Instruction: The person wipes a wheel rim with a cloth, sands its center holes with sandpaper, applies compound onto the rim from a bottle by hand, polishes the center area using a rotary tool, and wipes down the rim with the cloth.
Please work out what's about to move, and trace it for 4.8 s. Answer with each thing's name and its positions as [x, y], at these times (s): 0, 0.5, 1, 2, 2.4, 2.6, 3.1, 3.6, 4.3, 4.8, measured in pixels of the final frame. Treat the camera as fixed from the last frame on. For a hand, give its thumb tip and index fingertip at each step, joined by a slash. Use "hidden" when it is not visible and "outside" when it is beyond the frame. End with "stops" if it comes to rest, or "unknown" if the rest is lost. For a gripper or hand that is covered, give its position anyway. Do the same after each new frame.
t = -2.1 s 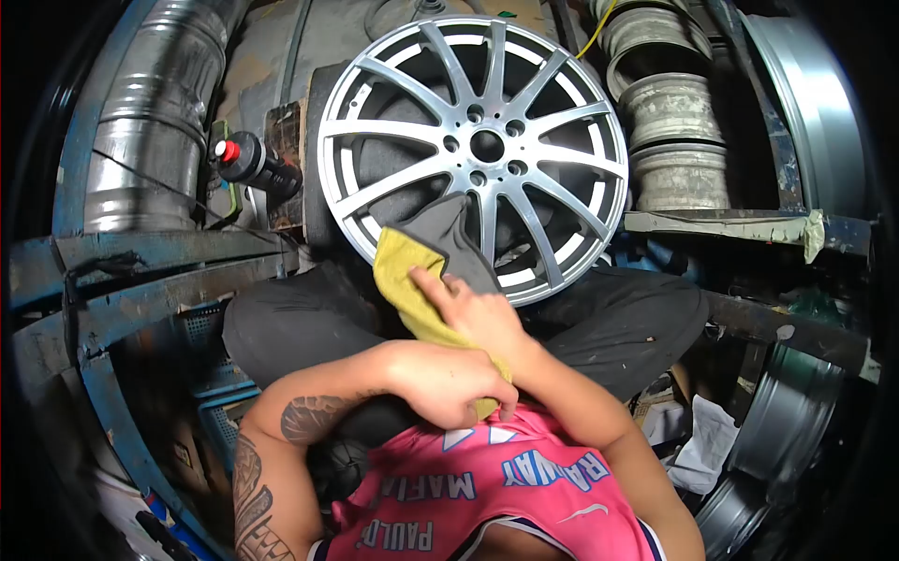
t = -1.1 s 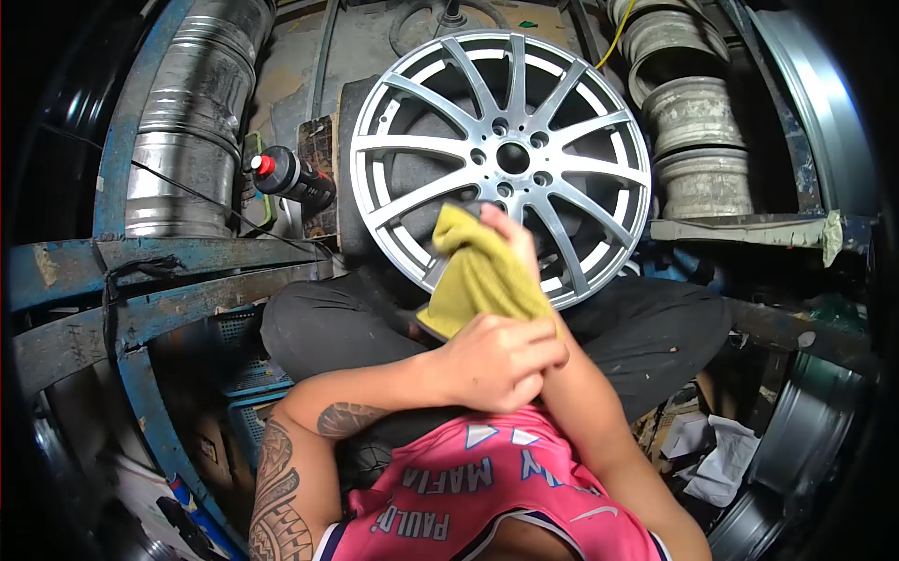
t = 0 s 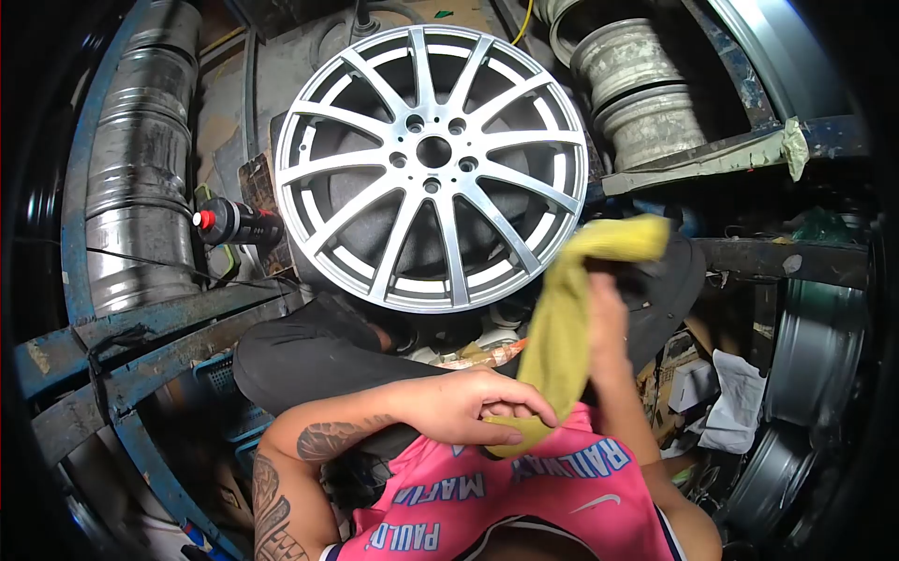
yellow and gray cloth: [565, 316] [481, 275] [434, 223] [487, 261] [489, 286] [494, 265] [525, 233] [517, 228] [503, 229] [509, 227]
left hand: [511, 439]/[549, 423] [492, 409]/[527, 399] [477, 332]/[502, 316] [489, 351]/[513, 339] [490, 378]/[516, 367] [494, 389]/[527, 358] [497, 352]/[522, 326] [502, 376]/[527, 349] [497, 371]/[510, 359] [441, 200]/[411, 172]
right hand: [559, 297]/[573, 273] [463, 292]/[504, 272] [422, 178]/[434, 178] [483, 240]/[481, 233] [467, 226]/[464, 215] [504, 199]/[491, 197] [448, 230]/[469, 179] [441, 234]/[470, 169] [454, 249]/[483, 181] [491, 252]/[497, 208]

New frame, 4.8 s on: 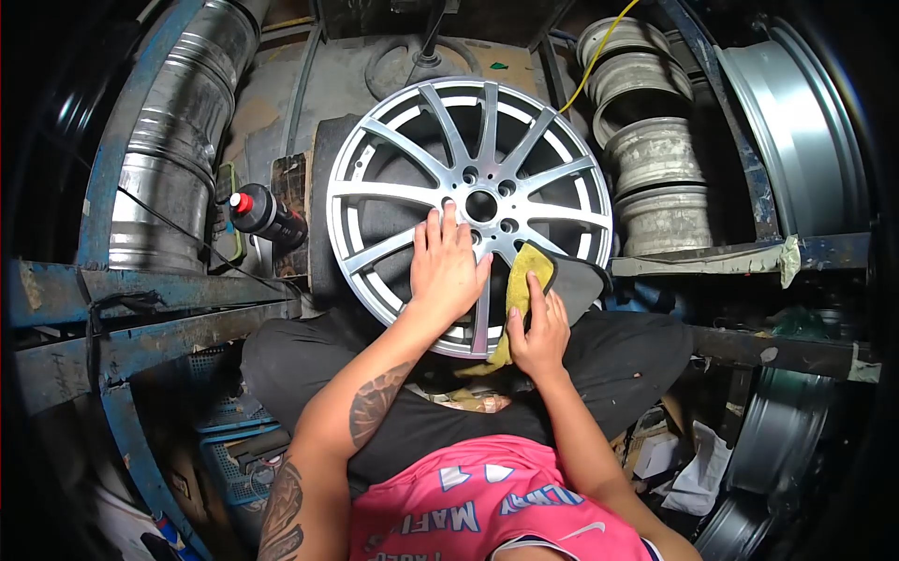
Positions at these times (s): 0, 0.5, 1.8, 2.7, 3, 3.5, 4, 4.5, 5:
left hand: [486, 255]/[464, 221] [495, 262]/[471, 225] [492, 270]/[478, 235] [496, 275]/[485, 236] [497, 276]/[486, 234] [496, 273]/[485, 229] [494, 273]/[480, 227] [495, 273]/[482, 229] [494, 278]/[486, 236]

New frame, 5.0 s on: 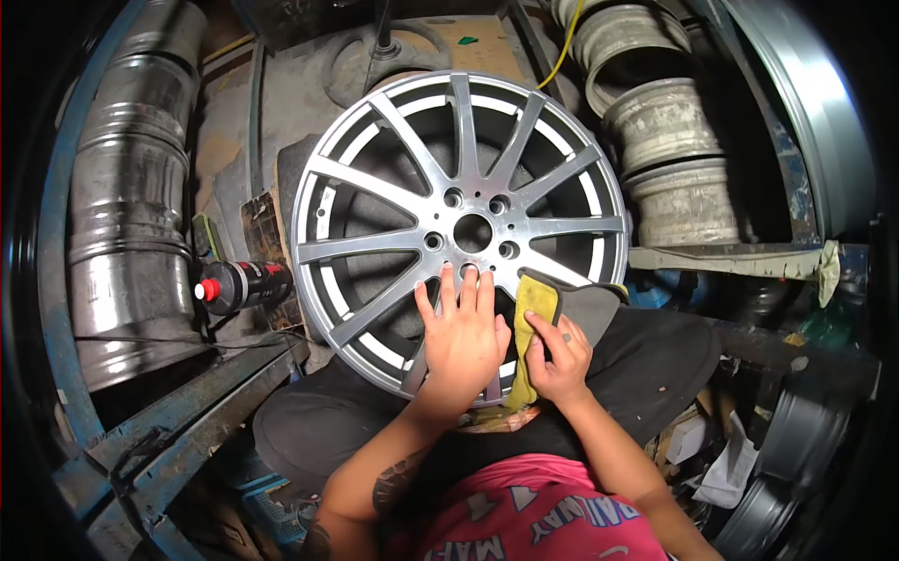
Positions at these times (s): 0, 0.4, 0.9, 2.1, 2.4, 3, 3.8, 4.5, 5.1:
yellow and gray cloth: [551, 314] [553, 313] [554, 312] [540, 326] [533, 330] [535, 342] [555, 328] stops
small gray sandpaper piece: hidden hidden hidden hidden hidden hidden hidden [458, 548] [521, 242]
left hand: [499, 321]/[482, 273] [499, 318]/[481, 276] [498, 318]/[482, 278] [500, 306]/[457, 264] [498, 308]/[456, 271] [275, 460]/[271, 455] [264, 415]/[260, 424] [434, 553]/[423, 549] [479, 308]/[444, 268]
right hand: [538, 337]/[531, 314] [542, 339]/[536, 315] [543, 339]/[537, 316] [536, 339]/[527, 319] [530, 337]/[525, 311] [532, 351]/[527, 319] [574, 414]/[565, 392] outside/[463, 539] [515, 242]/[514, 249]

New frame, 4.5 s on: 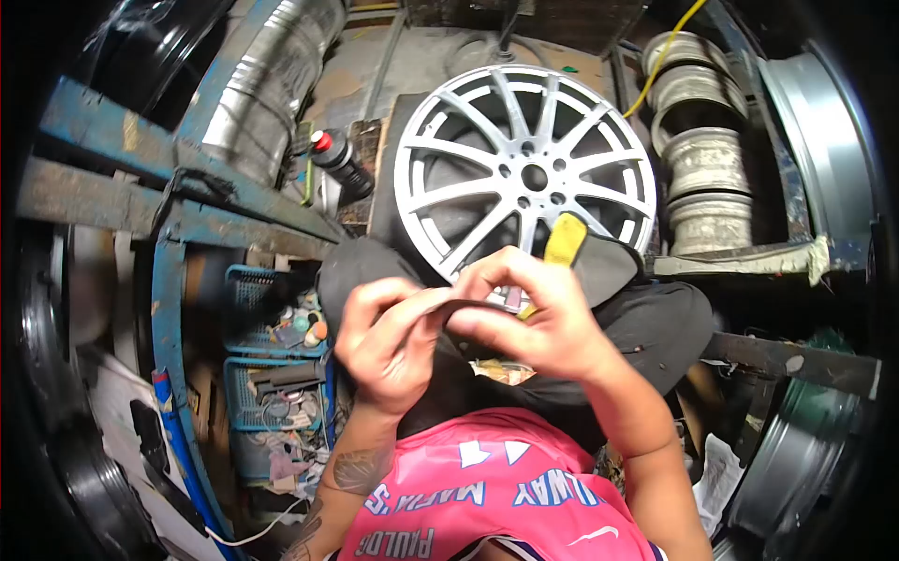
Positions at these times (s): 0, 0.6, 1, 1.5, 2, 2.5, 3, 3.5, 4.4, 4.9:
small gray sandpaper piece: [464, 306] [568, 163] [558, 171] [531, 196] stops
left hand: [438, 307]/[433, 293] [526, 218]/[509, 183] [537, 223]/[521, 191] [568, 290]/[576, 258] [558, 281]/[570, 255] [554, 275]/[569, 254] [553, 276]/[570, 255] [555, 274]/[570, 257] [555, 274]/[571, 258] [559, 275]/[571, 247]
right hand: [458, 342]/[474, 291] [564, 159]/[563, 167] [549, 176]/[560, 171] [538, 203]/[530, 187] stops

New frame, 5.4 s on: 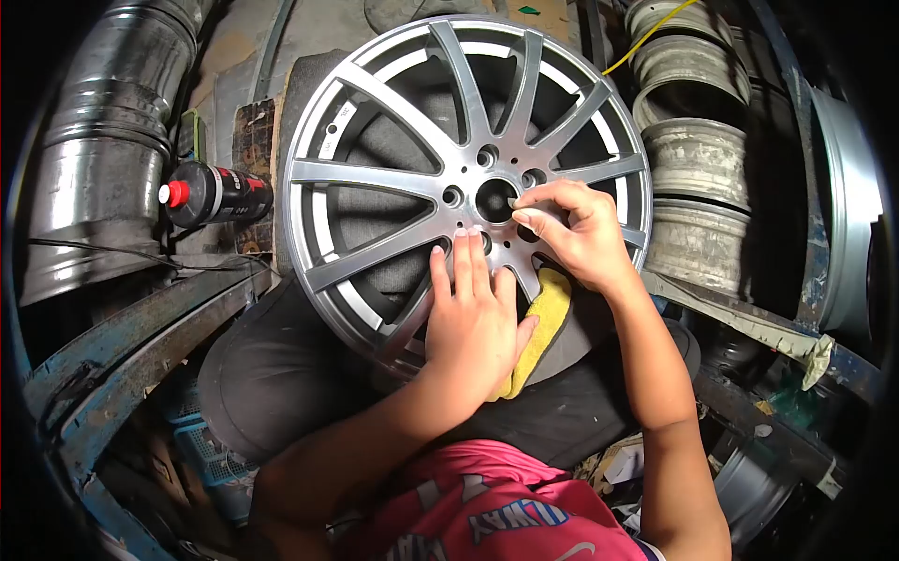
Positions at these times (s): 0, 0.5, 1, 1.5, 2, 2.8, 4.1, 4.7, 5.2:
small gray sandpaper piece: [531, 206] [497, 223] [484, 236] [552, 242] [661, 233] [552, 310] hidden hidden hidden
black compound bottle with red cap: [216, 195] [216, 195] [216, 195] [216, 195] [216, 195] [216, 195] [212, 203] [210, 55] [627, 154]
left hand: [530, 315]/[494, 277] [533, 318]/[518, 265] [524, 335]/[516, 280] [509, 270]/[462, 209] [523, 303]/[489, 241] [537, 341]/[523, 309] [224, 187]/[186, 173] [179, 94]/[174, 68] [722, 228]/[572, 1]
right hand: [522, 215]/[525, 202] [508, 242]/[506, 225] [502, 253]/[486, 237] [560, 257]/[556, 233] [652, 273]/[657, 249] [562, 314]/[571, 288] [606, 329]/[612, 279] [557, 355]/[571, 255] [531, 281]/[544, 202]

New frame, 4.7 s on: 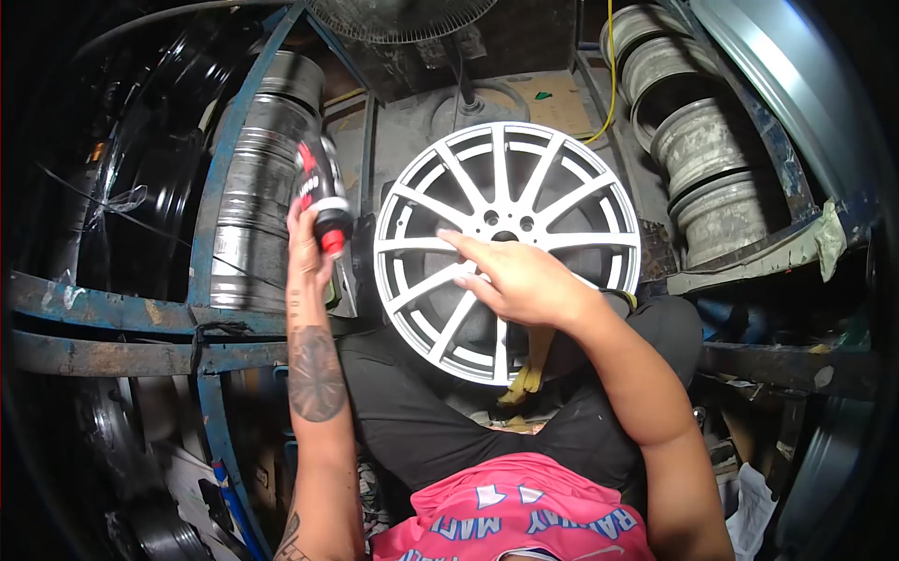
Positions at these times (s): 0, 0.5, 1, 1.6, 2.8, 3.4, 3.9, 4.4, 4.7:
black compound bottle with red cap: [322, 189] [414, 181] [352, 201] [332, 200] [323, 221] [342, 214] [346, 211] [340, 210] [330, 209]
left hand: [312, 205]/[306, 194] [401, 185]/[389, 150] [284, 186]/[322, 166] [257, 193]/[313, 161] [260, 202]/[286, 183] [276, 183]/[300, 170] [282, 176]/[309, 166] [286, 171]/[304, 156] [279, 174]/[302, 157]
right hand: [462, 282]/[450, 231] [458, 256]/[468, 221] [433, 252]/[434, 198] [434, 271]/[447, 212] [513, 278]/[483, 249] [517, 277]/[494, 253] [519, 285]/[489, 260] [469, 295]/[447, 256] [430, 288]/[422, 262]

